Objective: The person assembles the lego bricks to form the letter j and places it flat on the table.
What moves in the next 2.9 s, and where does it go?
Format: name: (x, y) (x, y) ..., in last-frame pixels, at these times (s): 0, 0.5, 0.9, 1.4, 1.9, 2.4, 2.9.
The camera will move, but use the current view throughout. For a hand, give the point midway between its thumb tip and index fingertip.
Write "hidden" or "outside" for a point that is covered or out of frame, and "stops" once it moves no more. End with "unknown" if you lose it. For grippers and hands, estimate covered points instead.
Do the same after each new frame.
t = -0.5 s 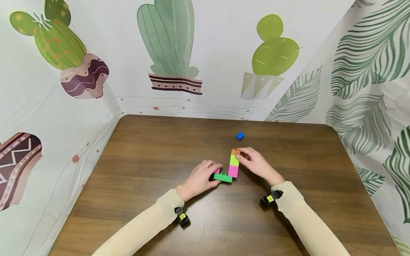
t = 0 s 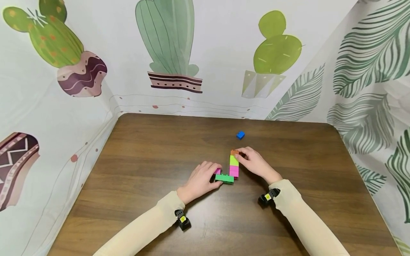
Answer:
small blue lego brick: (241, 134) (241, 134) (241, 134) (240, 136) (240, 142) (237, 146) (234, 147)
left hand: (223, 176) (223, 177) (223, 176) (218, 176) (207, 171) stops
right hand: (236, 154) (237, 153) (245, 143) (243, 134) (242, 140) (239, 145) (236, 147)

